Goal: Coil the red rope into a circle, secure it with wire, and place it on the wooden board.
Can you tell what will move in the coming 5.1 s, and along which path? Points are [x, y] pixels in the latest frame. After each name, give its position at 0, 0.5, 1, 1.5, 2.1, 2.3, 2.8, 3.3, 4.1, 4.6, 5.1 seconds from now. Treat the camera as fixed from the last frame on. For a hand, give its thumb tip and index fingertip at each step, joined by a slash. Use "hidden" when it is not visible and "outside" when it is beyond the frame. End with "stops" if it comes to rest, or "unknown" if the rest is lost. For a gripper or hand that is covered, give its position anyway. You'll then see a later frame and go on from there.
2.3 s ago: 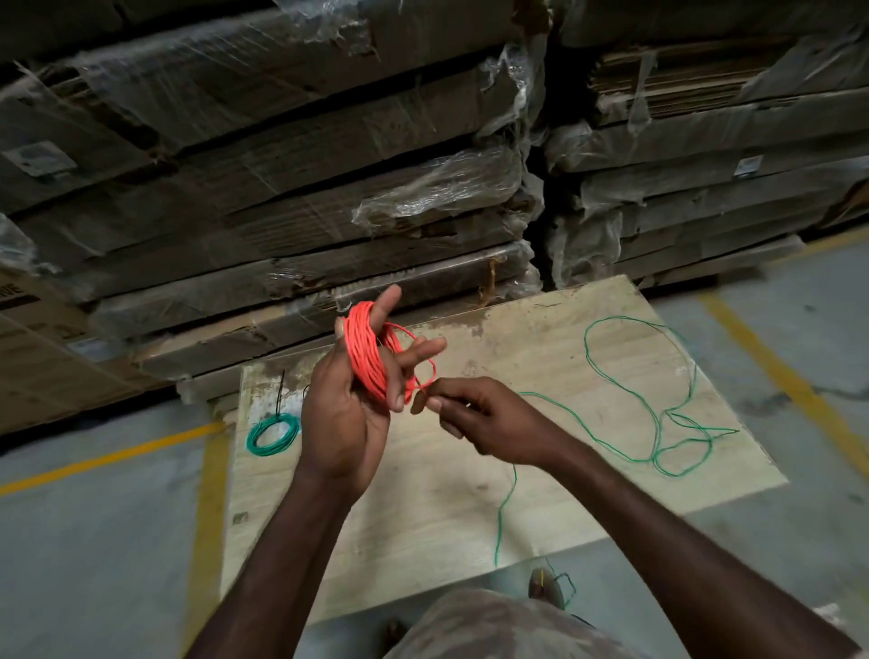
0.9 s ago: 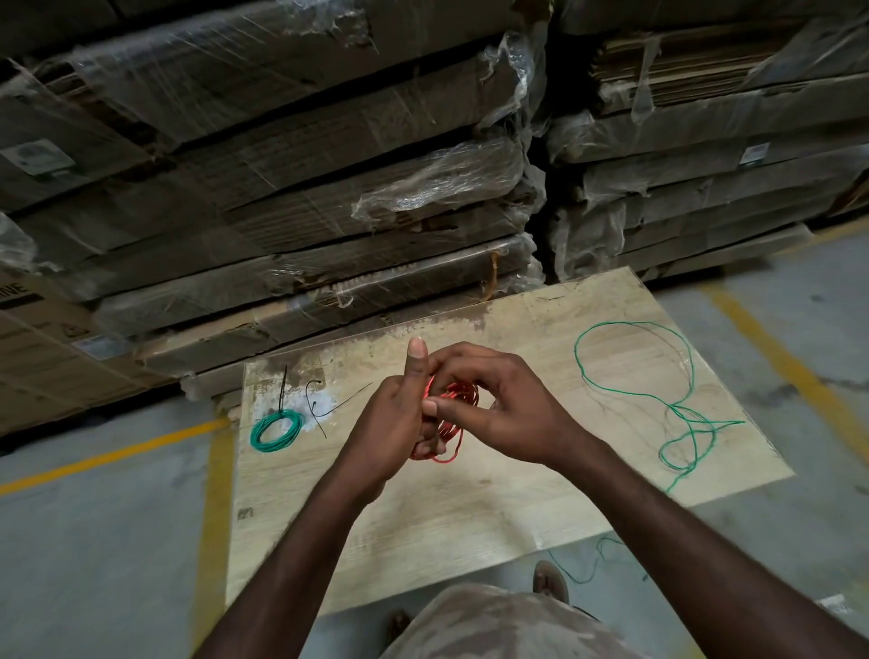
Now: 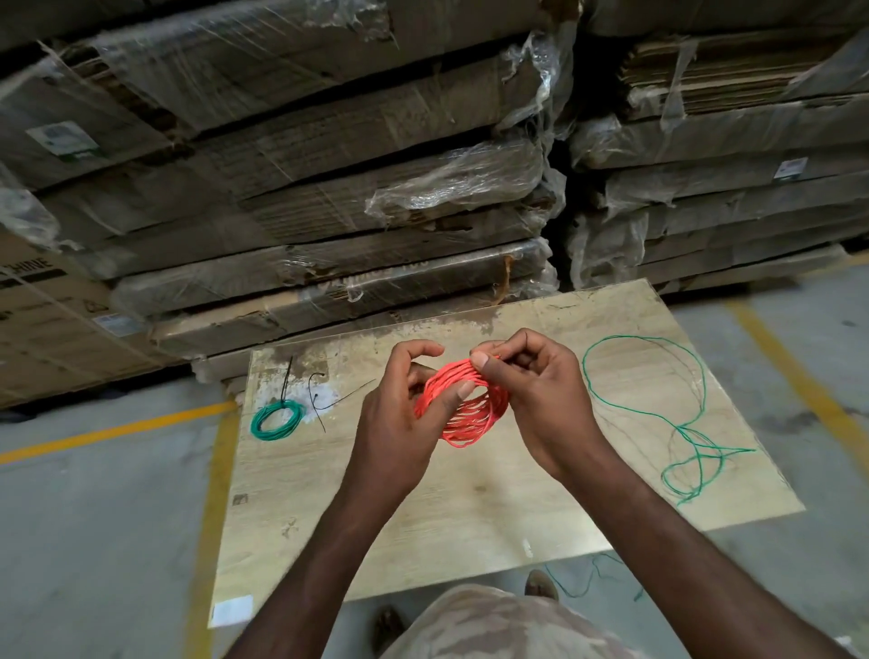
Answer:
red rope: [462, 402] [499, 393] [440, 411] [309, 430] [268, 421] [270, 416] [284, 423] [287, 417] [373, 390] [406, 393] [415, 390]
black wire tie: [346, 397] [346, 397] [346, 397] [346, 397] [346, 397] [342, 403] [343, 396] [344, 386] [379, 385] [402, 379] [410, 382]
left hand: [465, 381]/[443, 351] [481, 361]/[470, 363] [408, 396]/[401, 366] [284, 414]/[287, 405] [248, 408]/[250, 402] [251, 403]/[251, 397] [265, 409]/[265, 402] [270, 405]/[269, 404] [355, 383]/[352, 379] [368, 379]/[365, 349] [377, 358]/[370, 348]
right hand: [479, 365]/[492, 359] [511, 373]/[503, 348] [450, 385]/[444, 368] [314, 408]/[314, 396] [343, 399]/[334, 394] [365, 405]/[357, 407] [364, 397]/[359, 398] [365, 406]/[361, 409] [387, 406]/[387, 411] [426, 396]/[423, 394] [439, 398]/[434, 394]

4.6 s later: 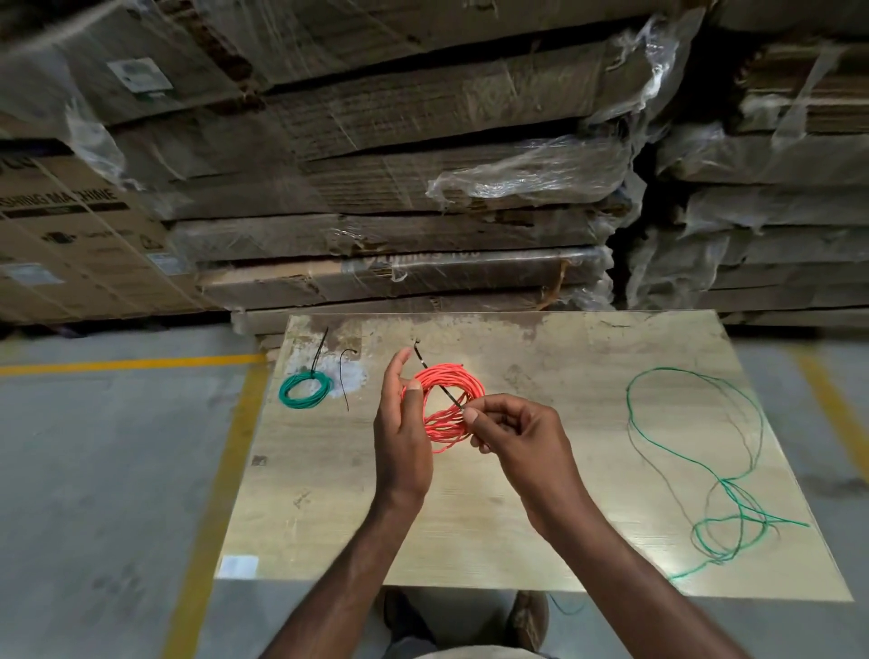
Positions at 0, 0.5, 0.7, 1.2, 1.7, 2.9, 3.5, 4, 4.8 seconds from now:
red rope: [445, 404] [455, 403] [449, 406] [466, 427] [471, 449] [477, 461] stops
black wire tie: [443, 387] [451, 391] [450, 399] [464, 400] [485, 427] [498, 438] [501, 439] stops
left hand: [409, 382]/[410, 349] [422, 363]/[416, 349] [421, 360]/[440, 357] [447, 356]/[460, 395] [456, 377]/[471, 402] [473, 392]/[480, 408] [475, 392]/[483, 408] [478, 390]/[485, 405] [478, 392]/[489, 415]
right hand: [468, 413]/[465, 411] [481, 419]/[477, 414] [477, 424]/[473, 419] [487, 397]/[479, 377] [486, 383]/[485, 385] [494, 395]/[488, 397] [497, 394]/[490, 400] stops

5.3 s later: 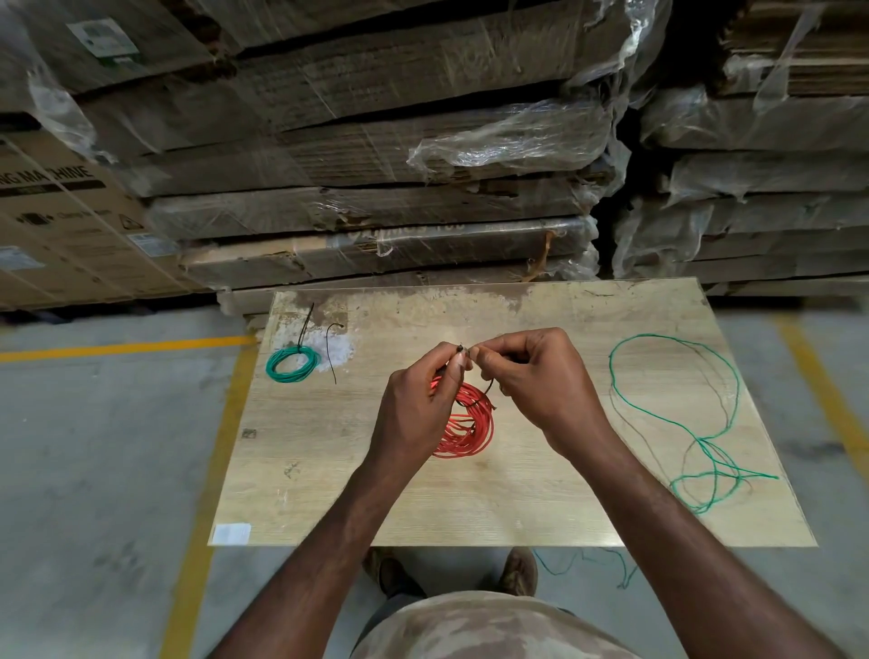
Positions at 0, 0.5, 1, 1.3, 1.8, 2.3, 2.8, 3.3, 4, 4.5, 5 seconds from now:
left hand: [458, 355]/[466, 371] [455, 356]/[464, 373] [454, 360]/[465, 375] [454, 361]/[463, 376] [455, 356]/[465, 373] [459, 352]/[469, 371] [458, 355]/[469, 375] [462, 356]/[471, 385] [460, 349]/[457, 380] [468, 350]/[466, 378] [480, 372]/[488, 382]

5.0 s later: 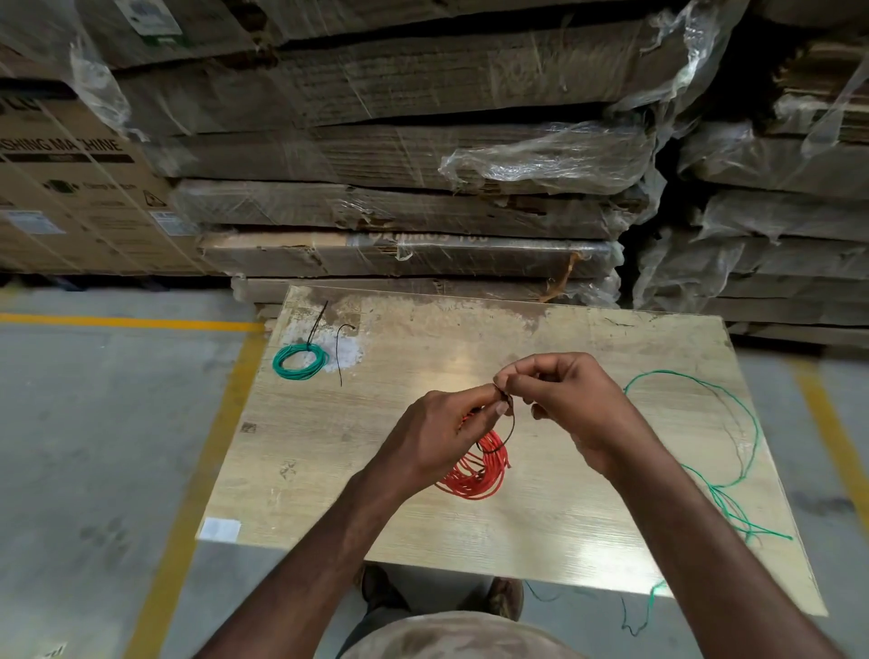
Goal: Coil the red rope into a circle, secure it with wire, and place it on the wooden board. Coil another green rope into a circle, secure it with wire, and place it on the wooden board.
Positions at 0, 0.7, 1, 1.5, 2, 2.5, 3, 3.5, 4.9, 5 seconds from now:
red rope: [474, 462] [468, 474] [454, 477] [428, 444] [285, 432] [280, 419] [283, 416] [286, 405] stops
black wire tie: [511, 428] [492, 385] [478, 390] [431, 374] [306, 381] [302, 382] [310, 378] [317, 371] stops
left hand: [499, 402]/[505, 412] [480, 411]/[479, 442] [469, 428]/[473, 443] [436, 418]/[425, 400] [274, 420]/[280, 403] [268, 409]/[266, 410] [265, 397]/[261, 415] [265, 391]/[265, 407] [601, 477]/[608, 482] [628, 490]/[635, 495]
right hand: [505, 379]/[497, 384] [527, 325]/[519, 333] [504, 321]/[495, 331] [449, 333]/[458, 303] [300, 423]/[301, 414] [297, 417]/[296, 422] [297, 417]/[307, 418] [293, 401]/[311, 403] [649, 506]/[643, 494] [686, 520]/[677, 507]

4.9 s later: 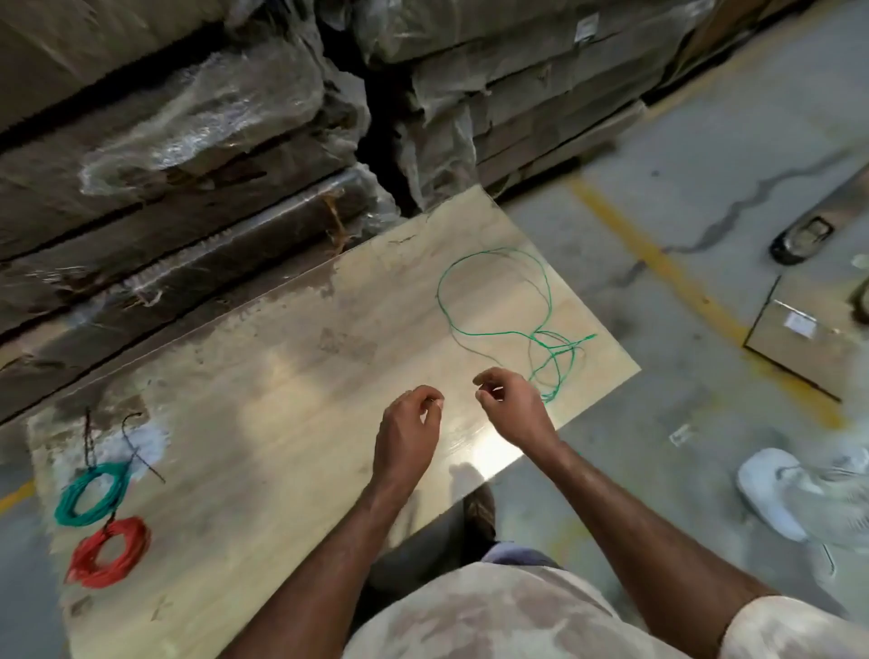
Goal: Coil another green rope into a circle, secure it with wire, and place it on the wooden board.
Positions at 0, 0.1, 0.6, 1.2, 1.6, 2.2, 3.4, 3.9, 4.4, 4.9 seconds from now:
long green rope: [523, 330] [523, 330] [523, 330] [468, 347] [466, 336] [502, 337] [439, 374] [413, 382] [395, 350] [355, 405]
left hand: [434, 401]/[442, 400] [460, 394]/[468, 394] [489, 365]/[498, 362] [462, 347]/[457, 343] [415, 336]/[427, 326] [445, 316]/[445, 294] [422, 281]/[431, 289] [378, 333]/[362, 322] [380, 317]/[397, 334] [233, 265]/[260, 239]
right hand: [482, 395]/[475, 388] [514, 384]/[504, 378] [578, 370]/[573, 359] [494, 366]/[484, 361] [565, 320]/[555, 309] [566, 295]/[581, 281] [462, 327]/[463, 300] [442, 308]/[423, 319] [418, 279]/[410, 291] [302, 380]/[280, 376]

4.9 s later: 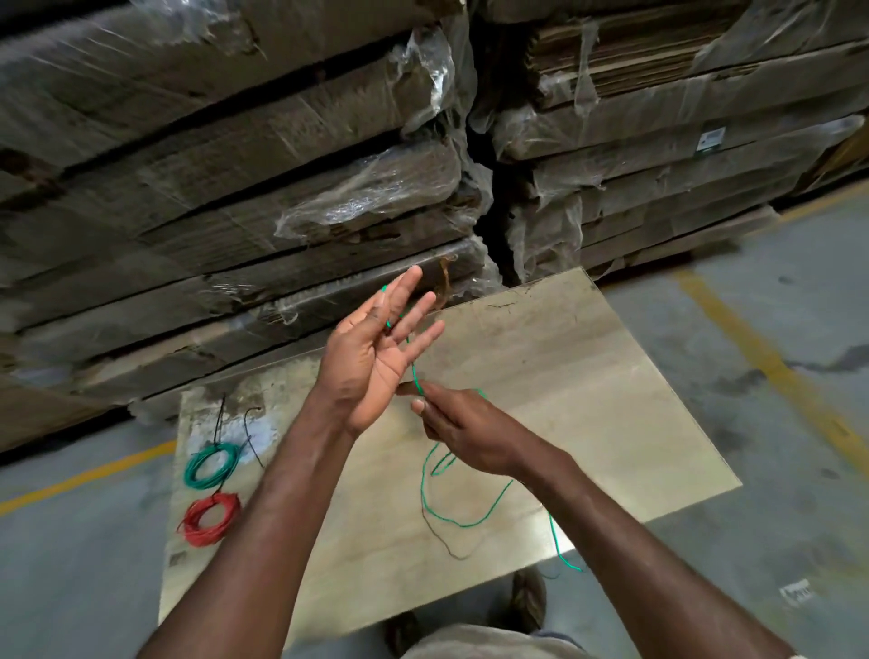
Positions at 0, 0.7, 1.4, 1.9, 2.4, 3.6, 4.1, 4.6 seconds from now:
long green rope: [437, 442] [453, 372] [385, 385] [394, 395] [393, 387] [402, 386] [346, 387] [374, 400]
left hand: [387, 303]/[411, 287] [400, 387]/[438, 390] [335, 329]/[368, 295] [368, 380]/[394, 400] [371, 360]/[413, 330] [382, 375]/[422, 349] [321, 334]/[350, 315] [364, 375]/[394, 369]
right hand: [414, 401]/[396, 395] [461, 290]/[462, 300] [424, 410]/[408, 406] [442, 389]/[434, 398] [429, 373]/[425, 387] [434, 315]/[448, 328] [396, 473]/[385, 482] [446, 319]/[443, 338]

